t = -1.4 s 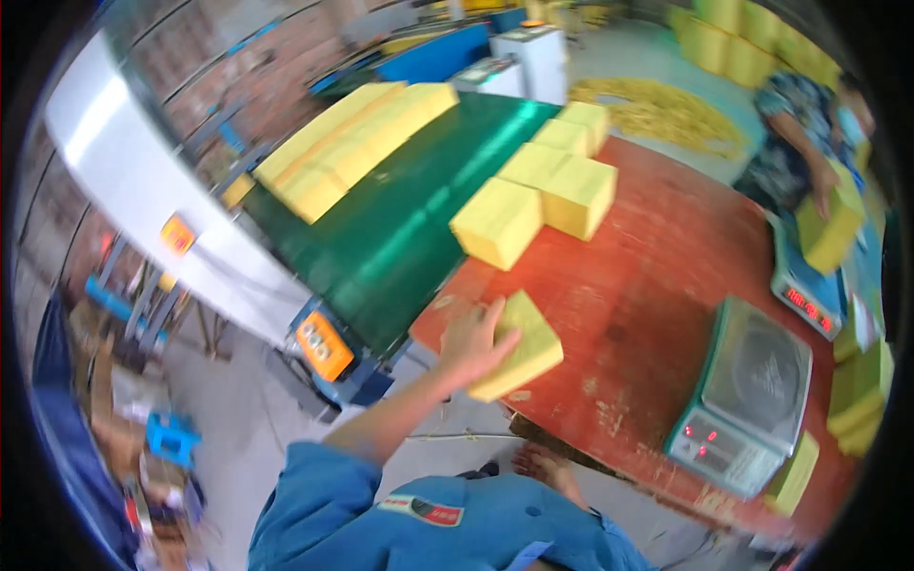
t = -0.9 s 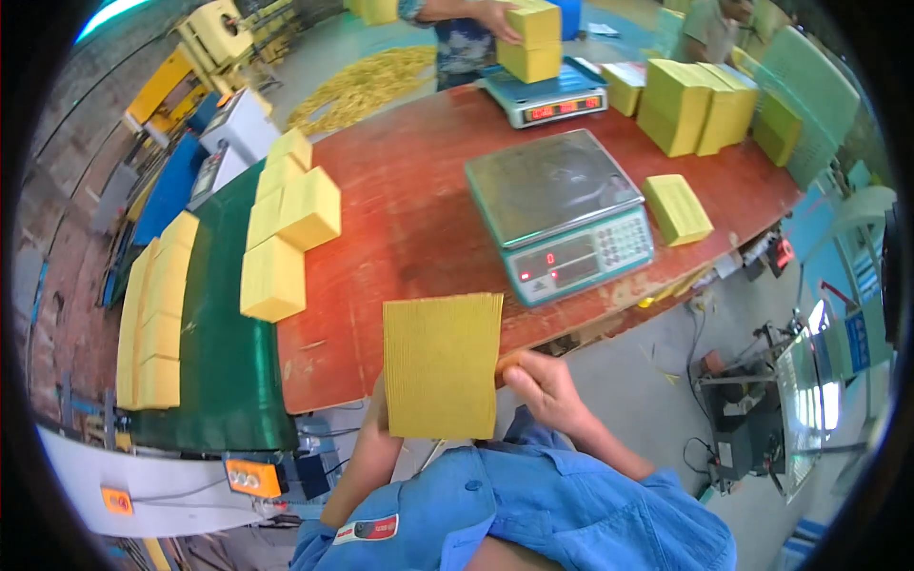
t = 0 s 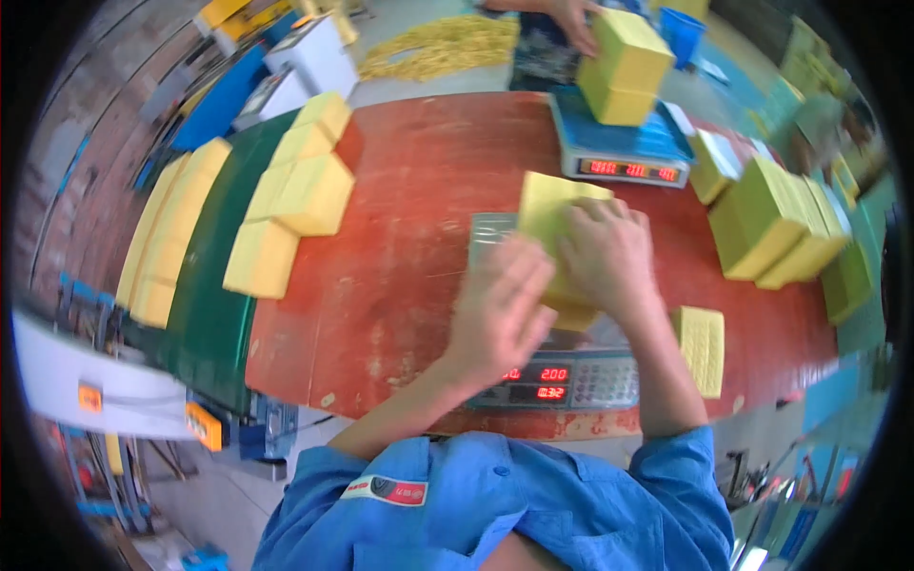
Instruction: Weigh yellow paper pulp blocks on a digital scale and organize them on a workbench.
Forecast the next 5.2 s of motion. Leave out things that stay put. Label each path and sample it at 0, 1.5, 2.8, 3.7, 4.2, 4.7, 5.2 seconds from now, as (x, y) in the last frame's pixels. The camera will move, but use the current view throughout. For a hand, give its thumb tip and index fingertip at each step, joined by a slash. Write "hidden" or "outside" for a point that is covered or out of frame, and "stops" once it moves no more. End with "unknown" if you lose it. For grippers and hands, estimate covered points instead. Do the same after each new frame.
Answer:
yellow paper block: (563, 243) (554, 294) (554, 294) (554, 294) (559, 290) (565, 282) (567, 271)
yellow paper block: (261, 258) (418, 377) (521, 215) (566, 193) (570, 193) (565, 189) (587, 201)
left hand: (549, 315)/(547, 266) (325, 342)/(319, 315) (430, 270)/(459, 230) (539, 171)/(537, 174) (526, 201)/(545, 195) (500, 210)/(511, 194) (400, 439)/(416, 436)
right hand: (573, 238)/(576, 211) (412, 379)/(433, 354) (600, 281)/(600, 236) (622, 196)/(602, 202) (640, 222)/(623, 198) (638, 230)/(615, 209) (548, 450)/(537, 441)

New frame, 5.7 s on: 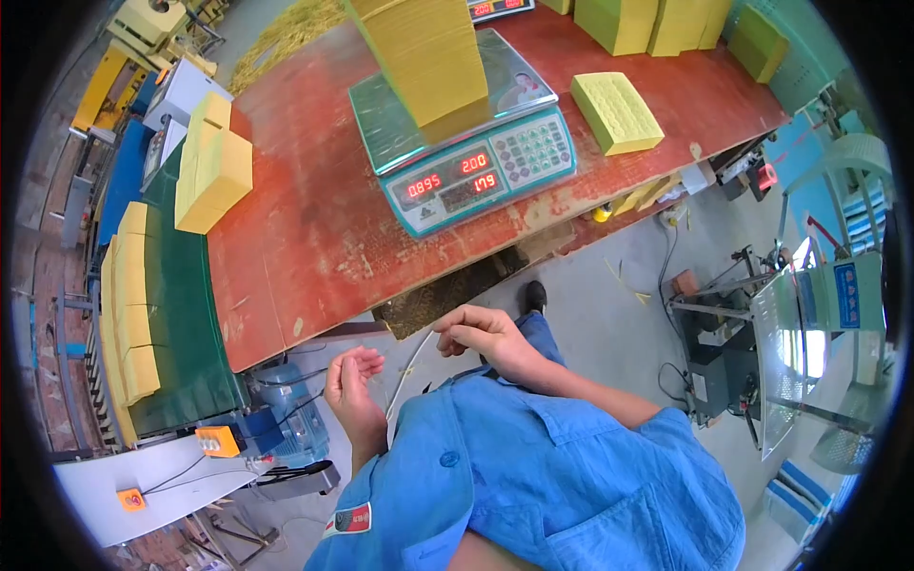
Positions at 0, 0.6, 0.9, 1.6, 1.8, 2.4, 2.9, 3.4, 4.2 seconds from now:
thin bunch of yellow paper sheets: hidden hidden hidden (617, 105) (620, 105) (643, 142) (608, 126) outside outside
left hand: (347, 358)/(362, 351) (383, 311)/(398, 306) (526, 199)/(533, 192) (620, 152)/(618, 136) (626, 150)/(624, 139) (647, 184)/(652, 174) (578, 146)/(581, 153) outside outside
right hand: (453, 329)/(441, 331) (463, 303)/(449, 305) (551, 243)/(536, 243) (659, 195)/(646, 194) (657, 195)/(644, 195) (670, 174)/(651, 178) (648, 150)/(634, 137) outside outside

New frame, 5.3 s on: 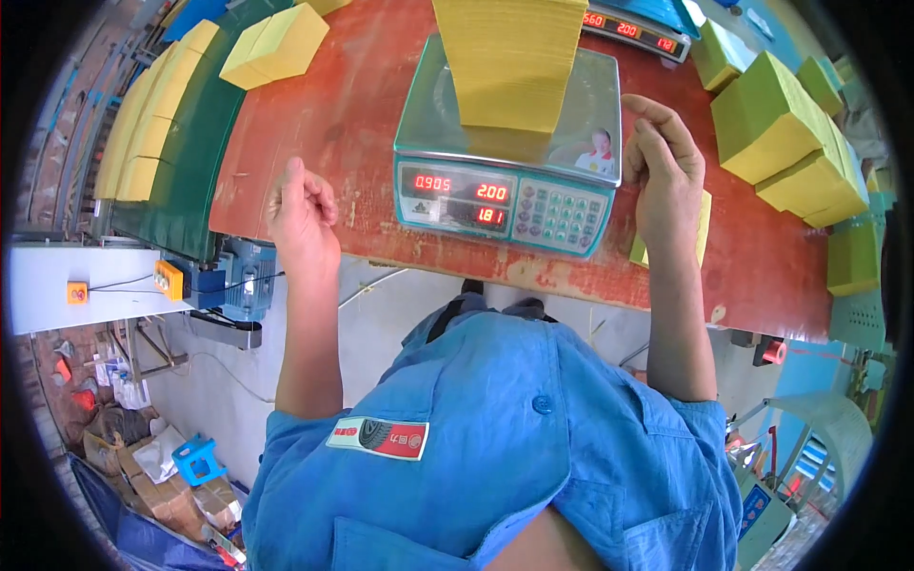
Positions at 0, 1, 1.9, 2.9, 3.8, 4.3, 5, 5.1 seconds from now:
yellow paper block: (507, 89) (507, 89) (498, 135) (777, 295) (811, 302) (823, 281) (827, 267) (828, 264)
yellow paper block: (508, 21) (508, 21) (464, 38) (795, 244) (839, 281) (850, 264) (855, 254) (857, 253)
left hand: (289, 161)/(308, 193) outside outside/(463, 14) (817, 251)/(803, 251) (822, 291)/(856, 297) (837, 273)/(865, 275) (841, 259)/(868, 262) (841, 257)/(868, 260)
right hand: (641, 125)/(625, 105) (556, 2)/(525, 13) (539, 188)/(512, 188) (788, 311)/(775, 297) (787, 307)/(788, 316) (804, 292)/(806, 301) (809, 280)/(810, 288) (811, 277)/(812, 285)

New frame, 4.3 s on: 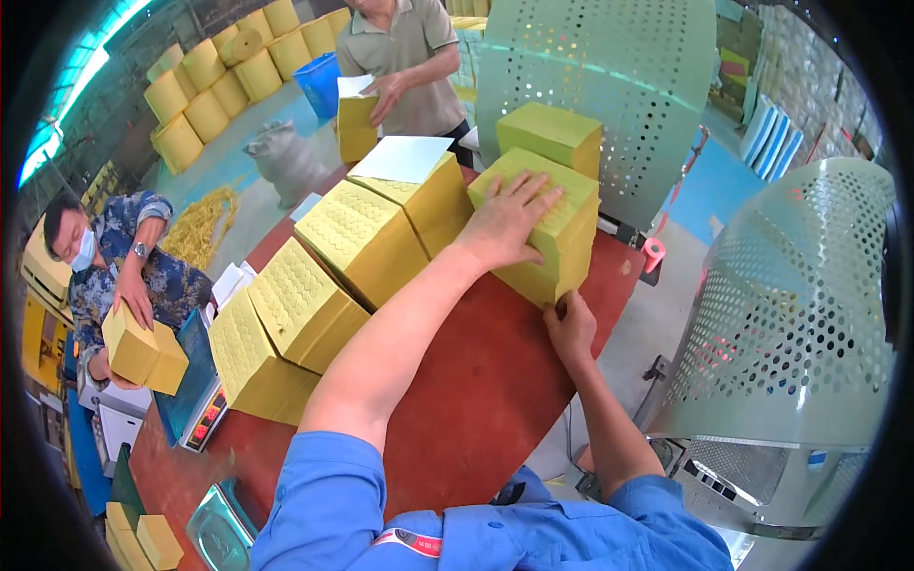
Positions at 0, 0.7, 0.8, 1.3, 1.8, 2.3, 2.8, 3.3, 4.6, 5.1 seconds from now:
yellow paper block: (548, 267) (536, 248) (532, 245) (529, 247) (530, 250) (541, 251) (557, 258) (542, 254) (552, 232) (552, 232)
yellow paper block: (536, 214) (525, 195) (524, 192) (534, 180) (519, 193) (540, 194) (557, 196) (547, 195) (554, 181) (554, 181)
left hand: (535, 255)/(558, 187) (520, 236)/(543, 169) (519, 234)/(541, 166) (494, 159)/(480, 139) (524, 265)/(474, 236) (547, 274)/(496, 236) (558, 274)/(511, 241) (483, 234)/(479, 233) (556, 293)/(532, 259) outside
right hand: (550, 307)/(562, 306) (541, 286)/(554, 285) (537, 284)/(549, 283) (596, 255)/(586, 258) (607, 186)/(591, 188) (620, 187)/(607, 194) (631, 215)/(626, 211) (578, 287)/(588, 266) (572, 320)/(576, 299) (344, 563)/(328, 564)

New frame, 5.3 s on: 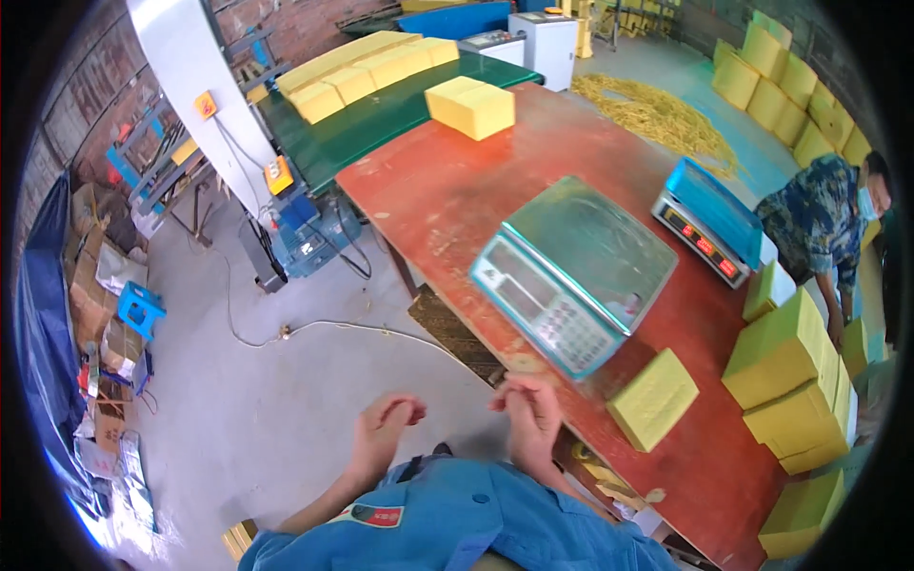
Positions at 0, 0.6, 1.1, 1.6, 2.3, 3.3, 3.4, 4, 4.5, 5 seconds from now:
yellow paper block: (484, 111) (484, 111) (473, 122) (476, 148) (385, 251) (605, 231) (599, 227) (570, 208) stops
yellow paper block: (453, 101) (453, 101) (453, 101) (453, 101) (453, 101) (453, 101) (453, 101) (469, 131) (423, 239) (419, 237)
left hand: (405, 408)/(418, 405) (379, 238)/(386, 236) (471, 107)/(477, 101) (487, 126)/(496, 118) (382, 223)/(390, 199) (507, 179)/(521, 194) (480, 120)/(488, 123) (458, 116)/(468, 116) (434, 208)/(465, 206) (380, 229)/(408, 252)
right hand: (515, 397)/(512, 382) (404, 290)/(400, 278) (422, 283)/(432, 266) (435, 276)/(442, 269) (389, 290)/(394, 273) (610, 243)/(624, 219) (607, 238)/(621, 213) (426, 211)/(436, 203) (436, 223)/(455, 232) (424, 226)/(445, 235)

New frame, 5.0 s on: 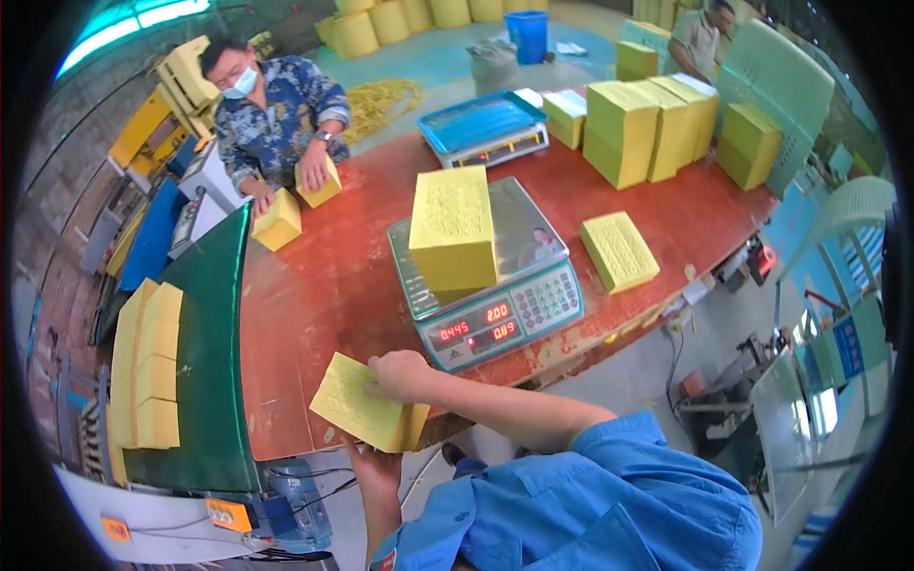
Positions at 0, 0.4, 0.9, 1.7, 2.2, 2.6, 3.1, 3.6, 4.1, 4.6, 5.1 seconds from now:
yellow paper block: (453, 231) (453, 231) (453, 231) (453, 231) (453, 231) (453, 231) (455, 253) (482, 235) stops
yellow paper block: (368, 404) (374, 430) (370, 434) (436, 172) (438, 175) (440, 178) (437, 179) (462, 162) (435, 168) stops
left hand: (342, 438)/(375, 421) (345, 461)/(373, 436) (345, 461)/(363, 440) (395, 156)/(422, 166) (398, 154)/(419, 164) (396, 153)/(419, 166) (375, 181)/(392, 178) (423, 190)/(446, 182) (419, 287)/(428, 277) (550, 417)/(557, 412) (568, 431)/(575, 428)
right hand: (368, 393)/(384, 376) (380, 420)/(396, 401) (384, 420)/(395, 400) (489, 172)/(476, 180) (490, 173)/(480, 181) (490, 181)/(481, 182) (504, 188)/(500, 181) (499, 159)/(477, 165) (577, 251)/(550, 249) (629, 357)/(612, 360) (608, 391)/(594, 396)

